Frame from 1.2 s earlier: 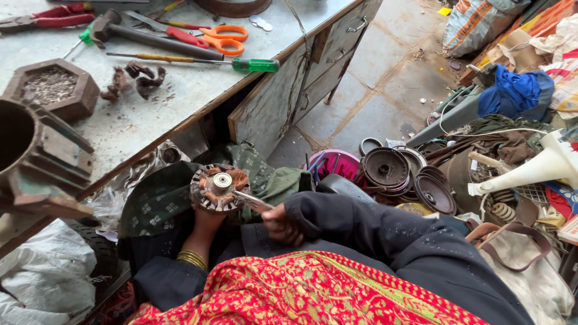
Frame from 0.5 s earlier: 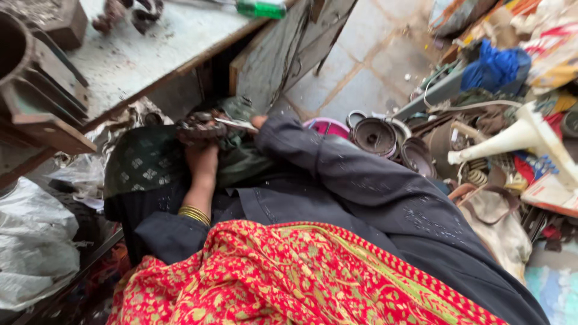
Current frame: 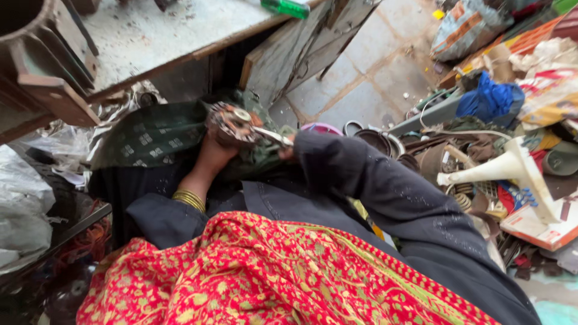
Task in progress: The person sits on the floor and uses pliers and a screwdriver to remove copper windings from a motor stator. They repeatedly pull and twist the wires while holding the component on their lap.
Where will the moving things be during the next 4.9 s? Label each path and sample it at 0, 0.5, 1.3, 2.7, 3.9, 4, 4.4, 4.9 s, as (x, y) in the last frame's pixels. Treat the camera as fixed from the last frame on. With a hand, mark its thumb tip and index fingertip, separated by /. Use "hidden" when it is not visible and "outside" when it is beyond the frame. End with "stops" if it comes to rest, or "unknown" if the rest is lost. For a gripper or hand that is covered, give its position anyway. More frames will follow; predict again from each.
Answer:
round motor stator with copper windings: (233, 125) (191, 108) (225, 126) (227, 104) (200, 112) (197, 111) (214, 123) (192, 111)
metal pliers: (275, 138) (232, 104) (268, 152) (261, 138) (240, 115) (237, 115) (247, 156) (240, 107)
dark green patterned cloth: (181, 135) (181, 135) (181, 135) (174, 128) (165, 135) stops
left hand: (241, 143)/(232, 118) (206, 119)/(203, 107) (240, 146)/(231, 125) (223, 135)/(211, 119) (216, 130)/(218, 123) (218, 127)/(211, 117) (237, 146)/(223, 116) (214, 125)/(203, 114)
right hand: (288, 158)/(287, 159) (259, 123)/(264, 121) (277, 174)/(283, 183) (257, 154)/(249, 166) (244, 139)/(250, 135) (245, 142)/(250, 140) (258, 176)/(255, 190) (258, 121)/(253, 100)

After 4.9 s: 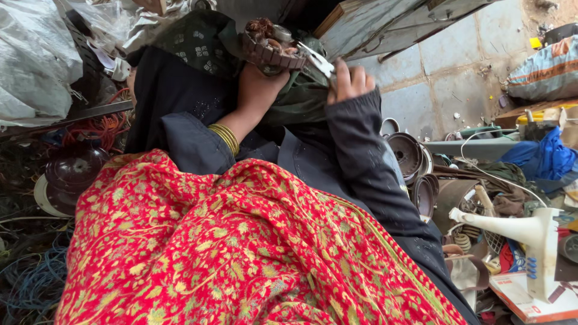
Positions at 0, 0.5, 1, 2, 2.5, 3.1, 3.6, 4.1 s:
round motor stator with copper windings: (274, 47) (291, 57) (289, 61) (287, 70) (282, 59) (267, 49) (281, 61) (275, 58)
metal pliers: (322, 64) (336, 89) (325, 88) (322, 134) (321, 98) (308, 60) (310, 97) (310, 57)
dark green patterned cloth: (235, 59) (252, 58) (249, 58) (243, 55) stops
left hand: (287, 71)/(282, 55) (295, 88)/(290, 66) (291, 89)/(285, 69) (299, 101)/(295, 71) (295, 91)/(287, 72) (282, 68)/(272, 54) (293, 89)/(289, 54) (286, 78)/(292, 80)
right hand: (331, 86)/(339, 63) (338, 103)/(339, 100) (332, 101)/(339, 99) (335, 157)/(313, 142) (316, 115)/(319, 119) (313, 74)/(318, 76) (309, 123)/(310, 130) (324, 75)/(329, 66)

